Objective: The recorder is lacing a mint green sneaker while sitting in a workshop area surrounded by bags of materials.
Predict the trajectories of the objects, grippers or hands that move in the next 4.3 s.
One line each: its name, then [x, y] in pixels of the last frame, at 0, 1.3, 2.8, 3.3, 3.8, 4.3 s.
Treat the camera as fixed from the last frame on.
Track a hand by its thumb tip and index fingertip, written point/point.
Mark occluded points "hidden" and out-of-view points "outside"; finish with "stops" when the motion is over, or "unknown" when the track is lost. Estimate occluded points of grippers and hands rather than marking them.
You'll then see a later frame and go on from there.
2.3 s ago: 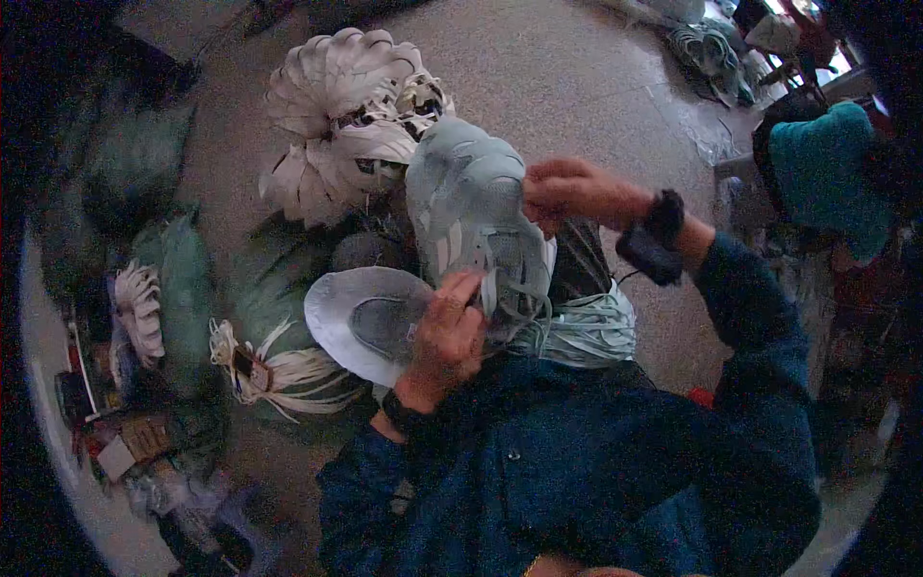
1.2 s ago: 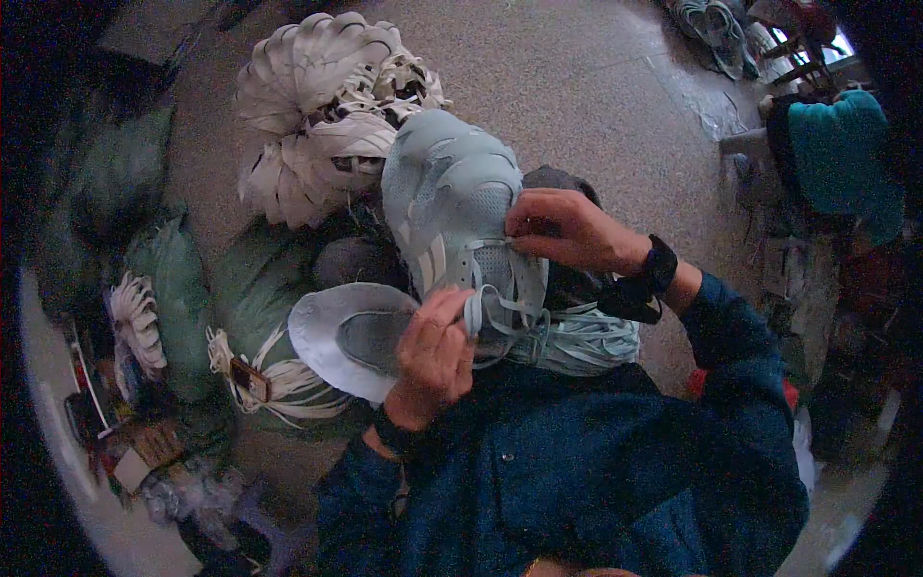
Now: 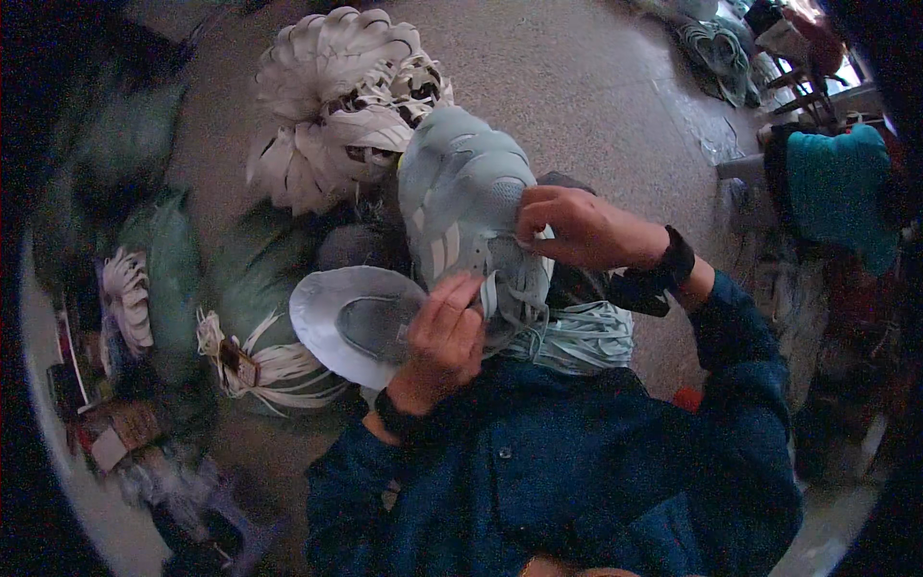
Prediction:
mint green shoelace: [505, 281] [495, 282] [530, 435] [542, 456] [545, 410] [486, 296]
left hand: [479, 317]/[475, 311] [466, 310]/[463, 304] [528, 551]/[530, 547] [522, 567]/[522, 561] [578, 558]/[576, 551] [406, 327]/[398, 311]
right hand: [534, 249]/[536, 239] [528, 241]/[527, 233] [564, 196]/[563, 184] [586, 270]/[578, 265] [523, 318]/[495, 304] [516, 287]/[502, 290]

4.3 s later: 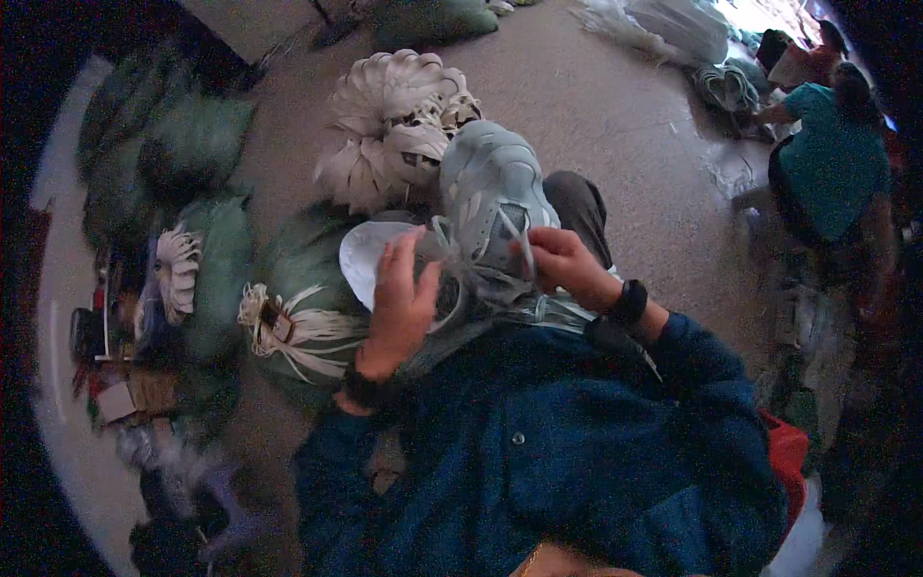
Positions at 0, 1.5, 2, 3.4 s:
mint green sneaker upper: [502, 231] [507, 233] [510, 227] [521, 216]
mint green shoelace: [498, 245] [515, 229] [551, 222] [528, 221]
left hand: [432, 252]/[428, 241] [398, 240]/[399, 246] [545, 254]/[530, 240] [556, 248]/[548, 232]
right hand: [523, 247]/[513, 252] [663, 248]/[646, 255] [791, 272]/[784, 288] [570, 226]/[569, 220]

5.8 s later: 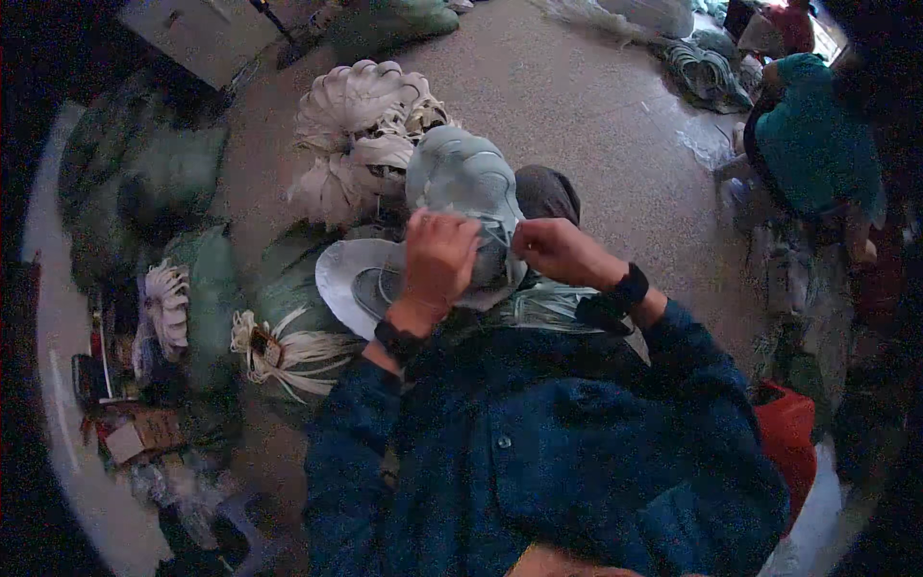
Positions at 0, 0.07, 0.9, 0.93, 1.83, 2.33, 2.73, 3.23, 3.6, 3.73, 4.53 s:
mint green shoelace: [493, 231] [493, 233] [491, 231] [491, 230] [457, 292] [492, 236] [472, 224] [508, 217] [510, 210] [510, 210] [495, 218]
left hand: [475, 240]/[477, 228] [478, 238]/[480, 227] [473, 249]/[475, 241] [474, 249]/[476, 242] [369, 429]/[373, 423] [466, 242]/[474, 215] [446, 253]/[458, 230] [435, 237]/[439, 231] [438, 226]/[435, 220] [449, 224]/[446, 219] [450, 216]/[451, 213]
right hand: [522, 253]/[523, 251] [520, 254]/[521, 250] [510, 238]/[517, 234] [508, 238]/[517, 234] [502, 251]/[503, 233] [516, 258]/[510, 237] [480, 214]/[479, 200] [635, 177]/[623, 183] [646, 181]/[636, 179] [633, 187]/[621, 185] [553, 218]/[544, 215]

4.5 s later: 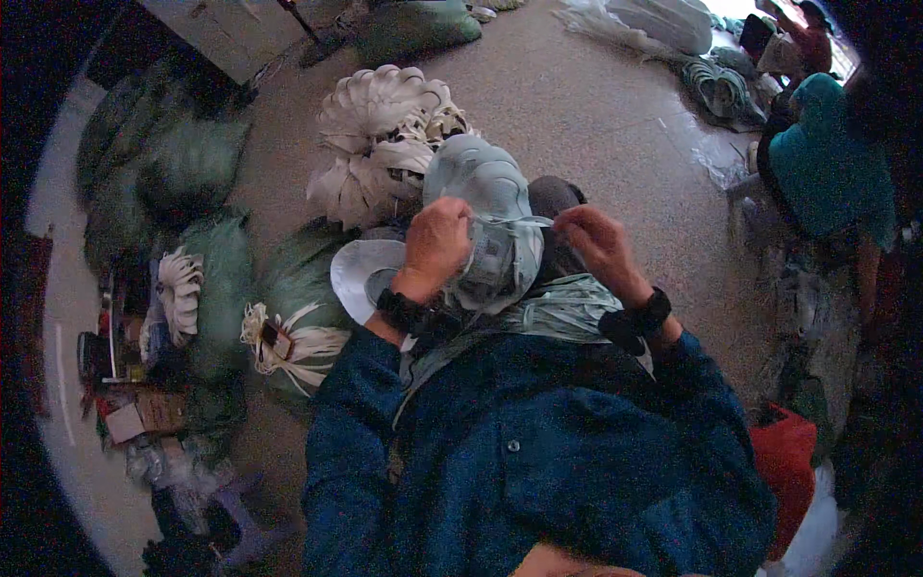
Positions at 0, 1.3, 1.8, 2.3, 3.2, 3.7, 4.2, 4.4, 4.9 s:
mint green shoelace: [512, 224] [474, 218] [539, 231] [527, 245] [509, 264] [493, 291] [479, 242] stops
left hand: [468, 219]/[469, 216] [458, 227]/[458, 222] [476, 229]/[471, 221] [488, 225]/[490, 209] [506, 259]/[503, 239] [502, 236]/[502, 226] [364, 241]/[377, 228] [310, 264]/[319, 253] [205, 287]/[204, 283]
right hand: [568, 227]/[560, 224] [479, 233]/[487, 227] [721, 301]/[728, 304] [583, 234]/[588, 238] [512, 324]/[513, 322] [507, 325]/[508, 321] [532, 333]/[531, 329] [560, 307]/[562, 317] [744, 226]/[739, 230]

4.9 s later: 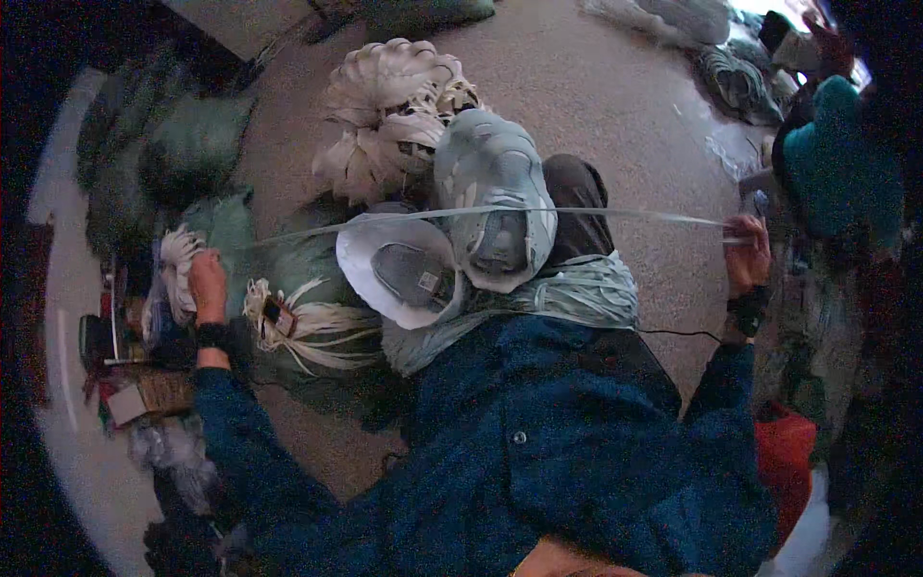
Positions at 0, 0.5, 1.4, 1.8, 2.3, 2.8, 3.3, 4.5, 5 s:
mint green shoelace: [498, 209] [510, 206] [516, 208] [521, 208] [520, 213] [502, 213] [499, 215] [527, 222] [517, 205]
left hand: [214, 255]/[213, 251] [469, 232]/[470, 234] [482, 207]/[482, 205] [483, 208]/[485, 204] [539, 248]/[528, 237] [528, 250]/[523, 232] [525, 235]/[533, 223] [517, 249]/[514, 231] [525, 229]/[525, 224]
right hand: [764, 223]/[759, 227] [753, 216]/[746, 210] [561, 214]/[559, 217] [557, 221]/[558, 218] [551, 229]/[551, 222] [536, 244]/[538, 232] [540, 242]/[551, 231] [554, 226]/[557, 218] [541, 243]/[549, 225]

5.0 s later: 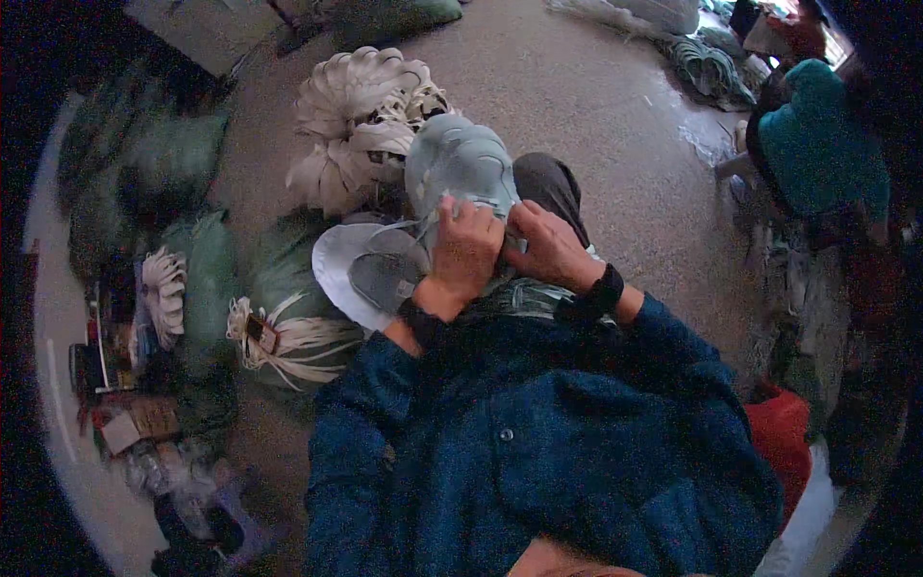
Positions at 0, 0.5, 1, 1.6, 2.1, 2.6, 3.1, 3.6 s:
mint green sneaker upper: [473, 221] [475, 225] [471, 226] [470, 224] [467, 221] [456, 207] [480, 212] [474, 225]
mint green shoelace: [483, 209] [467, 248] [446, 270] [463, 218] [449, 216] [453, 219] [567, 198] [491, 220]
left hand: [493, 233]/[493, 228] [436, 299]/[447, 287] [357, 364]/[362, 361] [459, 234]/[451, 210] [432, 234]/[432, 220] [449, 233]/[444, 225] [477, 218]/[466, 218] [462, 235]/[449, 227]
right hand: [511, 245]/[517, 227] [507, 251]/[506, 223] [513, 242]/[513, 221] [486, 231]/[475, 223] [468, 231]/[451, 219] [463, 229]/[463, 230] [701, 243]/[709, 251] [528, 222]/[534, 220]

